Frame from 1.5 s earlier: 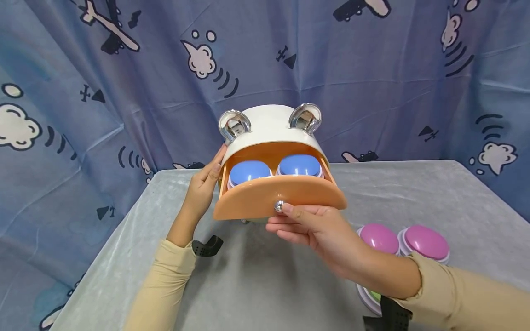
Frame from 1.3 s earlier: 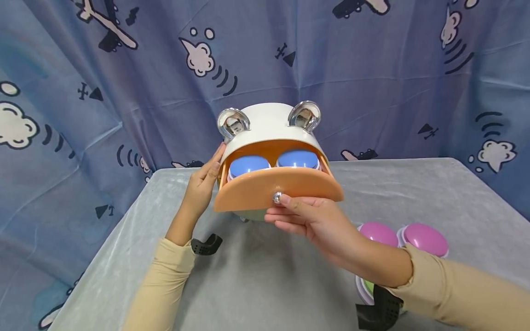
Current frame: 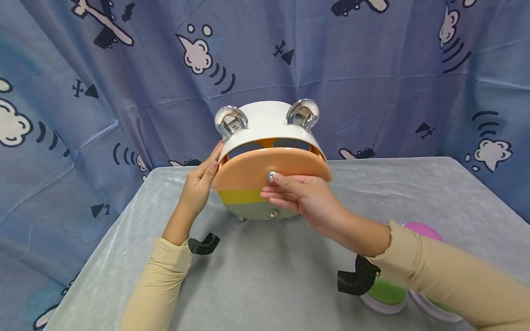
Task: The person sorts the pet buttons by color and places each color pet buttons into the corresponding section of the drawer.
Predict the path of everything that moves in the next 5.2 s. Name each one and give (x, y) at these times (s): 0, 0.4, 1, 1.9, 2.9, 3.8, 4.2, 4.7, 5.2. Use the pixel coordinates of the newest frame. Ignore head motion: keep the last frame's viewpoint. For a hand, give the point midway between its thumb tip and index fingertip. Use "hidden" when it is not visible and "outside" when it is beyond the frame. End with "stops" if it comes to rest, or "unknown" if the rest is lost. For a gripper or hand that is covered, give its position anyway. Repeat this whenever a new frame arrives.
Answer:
orange drawer: (272, 170) (271, 167) (271, 163) (270, 160) stops
right hand: (278, 181) (278, 177) (277, 173) (278, 170) (278, 168) (278, 169) (280, 170) (288, 182) (290, 188)

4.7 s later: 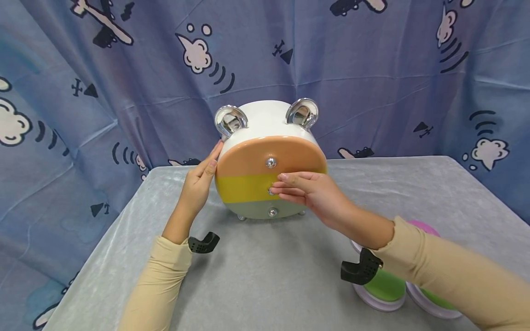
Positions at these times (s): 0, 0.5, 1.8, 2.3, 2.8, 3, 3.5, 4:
right hand: (288, 180) (290, 187) (284, 200) (281, 197) (279, 194) (279, 193) (279, 196) (280, 201)

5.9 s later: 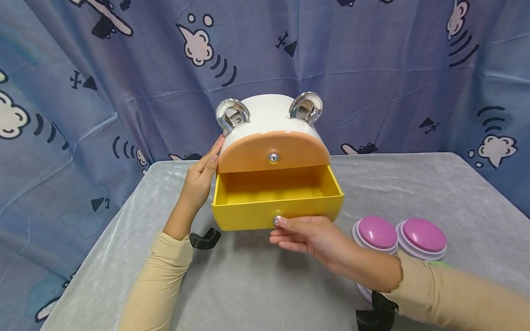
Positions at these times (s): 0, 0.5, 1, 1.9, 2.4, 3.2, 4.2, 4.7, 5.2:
yellow drawer: (277, 200) (278, 202) (278, 206) (279, 210) stops
right hand: (283, 225) (286, 233) (287, 240) (287, 251) (288, 255) (288, 258) (361, 233) (406, 203) (404, 204)

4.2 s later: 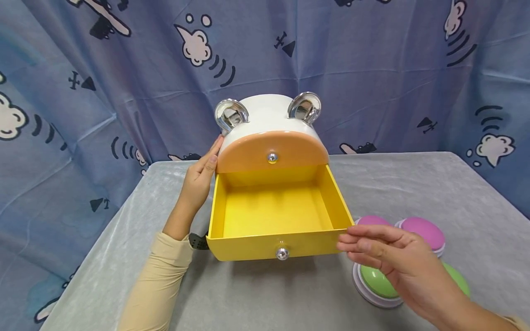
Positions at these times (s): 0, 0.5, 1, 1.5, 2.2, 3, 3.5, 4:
right hand: (359, 232) (404, 202) (402, 203) (401, 207) (393, 215) (385, 223) (384, 226) (381, 228)

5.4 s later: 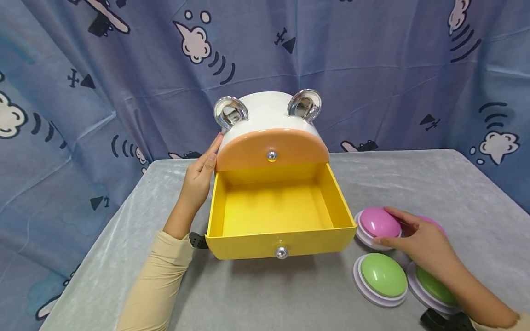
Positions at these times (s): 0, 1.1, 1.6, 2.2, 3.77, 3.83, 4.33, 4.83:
pink pet button: (378, 227) (385, 222) (387, 210) (381, 185) (310, 188) (306, 189) (278, 193) (261, 200)
right hand: (387, 221) (394, 214) (397, 203) (392, 180) (318, 184) (314, 184) (288, 189) (270, 195)

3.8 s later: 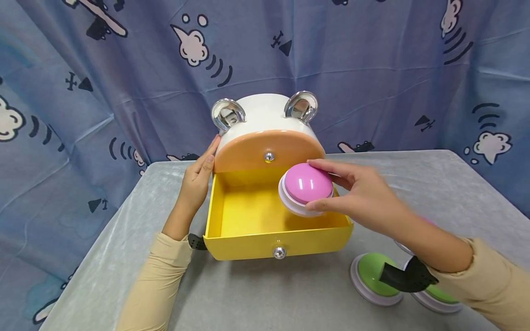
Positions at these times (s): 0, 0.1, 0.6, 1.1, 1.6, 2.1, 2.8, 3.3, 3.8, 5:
pink pet button: (306, 188) (302, 189) (275, 193) (258, 201) (247, 202) (241, 209) (243, 214) (243, 216) stops
right hand: (314, 184) (311, 185) (285, 189) (267, 195) (255, 196) (246, 202) (247, 208) (247, 210) (248, 212) (278, 199)

